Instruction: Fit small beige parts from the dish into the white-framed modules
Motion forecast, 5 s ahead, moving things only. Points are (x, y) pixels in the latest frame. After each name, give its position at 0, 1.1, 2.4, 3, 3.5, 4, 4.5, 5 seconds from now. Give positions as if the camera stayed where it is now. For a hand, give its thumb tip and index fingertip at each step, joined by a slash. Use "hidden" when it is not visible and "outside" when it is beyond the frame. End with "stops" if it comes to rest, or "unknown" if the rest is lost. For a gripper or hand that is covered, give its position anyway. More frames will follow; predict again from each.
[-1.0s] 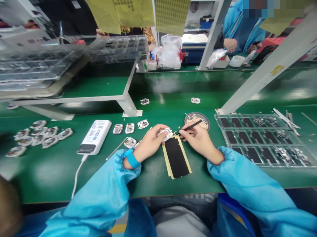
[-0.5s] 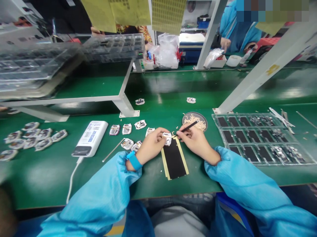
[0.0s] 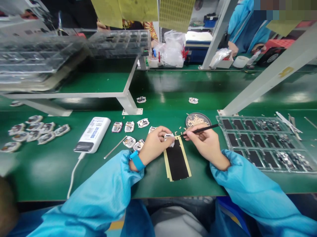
black tweezers: (201, 130) (193, 138) (191, 132) (289, 121) (277, 113) (198, 125) (189, 133) (190, 131)
white-framed module: (169, 139) (171, 140) (167, 137) (169, 137) (172, 140) (170, 133) (174, 135) (175, 135)
small dark circuit board: hidden hidden hidden hidden hidden (181, 131) (175, 135) (175, 135)
left hand: (174, 138)/(171, 134) (173, 138)/(172, 135) (173, 132)/(172, 129) (178, 138)/(172, 130) (178, 137)/(173, 133) (168, 128)/(172, 127) (172, 143)/(177, 127) (178, 141)/(178, 127)
right hand: (188, 133)/(190, 132) (181, 139)/(181, 137) (186, 138)/(189, 136) (270, 121)/(271, 121) (259, 116)/(258, 114) (185, 133)/(188, 129) (177, 139)/(179, 141) (178, 136)/(180, 142)

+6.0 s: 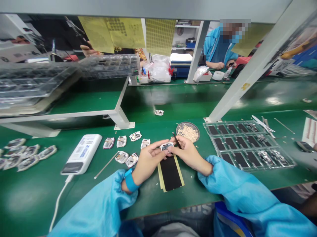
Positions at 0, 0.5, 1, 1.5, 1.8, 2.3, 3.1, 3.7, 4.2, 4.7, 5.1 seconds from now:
black tweezers: (177, 141) (172, 137) (171, 133) (179, 138) (178, 146) (176, 144) (185, 134) (184, 135) (179, 136) (186, 134) (182, 142)
white-framed module: (167, 146) (163, 144) (166, 138) (168, 145) (167, 147) (167, 147) (167, 138) (152, 114) stops
white-framed module: (159, 113) (159, 113) (159, 113) (159, 113) (159, 113) (159, 113) (159, 113) (145, 115) (164, 150) stops
small dark circuit board: (167, 145) hidden hidden hidden (167, 146) (167, 146) (168, 137) (153, 113) stops
left hand: (169, 150)/(168, 141) (164, 149)/(162, 144) unknown
right hand: (167, 149)/(169, 143) (161, 148)/(166, 146) (161, 145)/(165, 140) (171, 145)/(171, 141) (172, 148)/(171, 145) (173, 146)/(171, 143) (181, 134)/(179, 136) (178, 139)/(178, 139) (173, 141)/(174, 138) (179, 138)/(180, 137) (174, 145)/(173, 144)

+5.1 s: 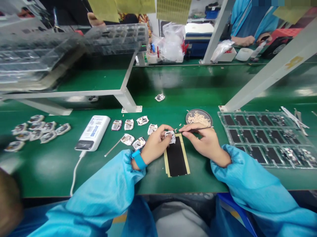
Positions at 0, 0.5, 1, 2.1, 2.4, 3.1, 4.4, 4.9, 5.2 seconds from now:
black tweezers: (193, 130) (191, 131) (194, 129) (198, 122) (199, 126) (200, 127) (195, 131) (193, 137) (193, 142)
white-framed module: (170, 137) (170, 137) (170, 137) (165, 140) (163, 137) (164, 138) (171, 140) stops
left hand: (172, 135)/(173, 131) (172, 135)/(174, 131) (173, 134)/(174, 131) (174, 138)/(176, 137) (174, 136)/(174, 137) (174, 136)/(174, 137) (174, 139)/(178, 133) (173, 137)/(177, 131) (173, 136)/(175, 129)
right hand: (184, 133)/(183, 131) (184, 134)/(182, 132) (185, 133)/(183, 131) (189, 125)/(191, 126) (190, 130)/(190, 128) (187, 131)/(188, 129) (185, 136)/(184, 134) (184, 140)/(181, 139) (184, 143)/(178, 142)

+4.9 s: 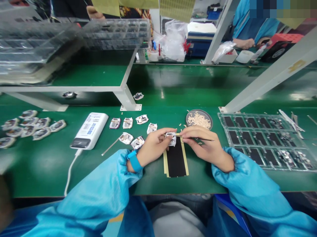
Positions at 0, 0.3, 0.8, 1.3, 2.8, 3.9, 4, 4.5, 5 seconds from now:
black tweezers: (194, 138) (194, 143) (195, 140) (199, 132) (295, 128) (192, 121) (187, 128) stops
white-framed module: (171, 139) (171, 138) (171, 135) (171, 134) (173, 144) (167, 135) (169, 133) (171, 132) (172, 133)
small dark circuit board: hidden hidden hidden hidden hidden (177, 127) (171, 132) stops
left hand: (173, 137)/(177, 131) (173, 136)/(175, 129) (171, 130)/(174, 127) (169, 130)/(172, 125) (181, 142)/(175, 137) (166, 127)/(172, 129) (166, 130)/(171, 127) (172, 140)/(174, 125) (173, 138)/(176, 125)
right hand: (185, 141)/(182, 139) (184, 143)/(178, 142) (186, 140)/(179, 139) (188, 135)/(186, 132) (283, 134)/(291, 133) (182, 125)/(184, 126) (178, 131)/(179, 133) (176, 132)/(179, 136) (176, 132)/(181, 137)

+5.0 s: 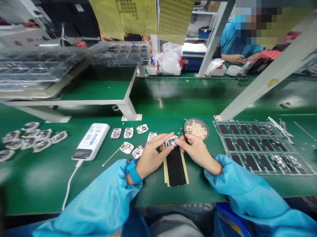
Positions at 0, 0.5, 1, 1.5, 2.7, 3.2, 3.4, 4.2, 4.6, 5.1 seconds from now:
black tweezers: (185, 136) (186, 136) (185, 137) (185, 137) (182, 136) (184, 138) (188, 135) (180, 144) (202, 121) (198, 129)
white-framed module: (171, 142) (172, 141) (172, 140) (173, 141) (175, 143) (175, 144) (174, 143) (171, 146) (166, 117) (154, 112)
small dark circuit board: (172, 141) (173, 140) (172, 140) (173, 140) (175, 142) (175, 143) (175, 143) (172, 145) (166, 117) (154, 112)
left hand: (172, 146)/(175, 134) (172, 147)/(175, 134) (173, 146)/(173, 134) (175, 146)/(174, 134) (173, 145)/(173, 138) (175, 146)/(176, 140) (174, 145)/(175, 140) (170, 146)/(176, 140) (163, 118)/(163, 114) (154, 148)/(156, 131)
right hand: (175, 140)/(180, 145) (175, 141)/(179, 144) (175, 141)/(180, 141) (175, 143)/(176, 138) (170, 142)/(174, 143) (177, 141)/(174, 140) (180, 138)/(179, 139) (175, 146)/(171, 144) (198, 122)/(197, 122) (191, 132)/(189, 132)

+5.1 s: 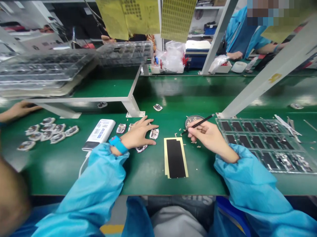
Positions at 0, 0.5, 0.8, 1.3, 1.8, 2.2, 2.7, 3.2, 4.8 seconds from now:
black tweezers: (197, 124) (189, 128) (189, 128) (195, 128) (190, 135) (189, 135) (189, 135) (189, 134) (301, 154)
white-framed module: (154, 134) (169, 139) (169, 139) (168, 139) (168, 139) (168, 139) (168, 139) (167, 138) (170, 148)
left hand: (155, 142)/(158, 126) (171, 147)/(173, 134) (171, 147)/(173, 134) (171, 137)/(172, 135) (170, 138)/(172, 135) (170, 138)/(172, 135) (170, 138)/(171, 134) (170, 138)/(172, 132) (175, 144)/(170, 143)
right hand: (190, 126)/(189, 128) (181, 134)/(183, 131) (181, 134)/(181, 132) (184, 133)/(184, 131) (180, 138)/(178, 136) (179, 138)/(177, 137) (179, 138)/(177, 136) (178, 139)/(177, 136) (285, 163)/(296, 167)

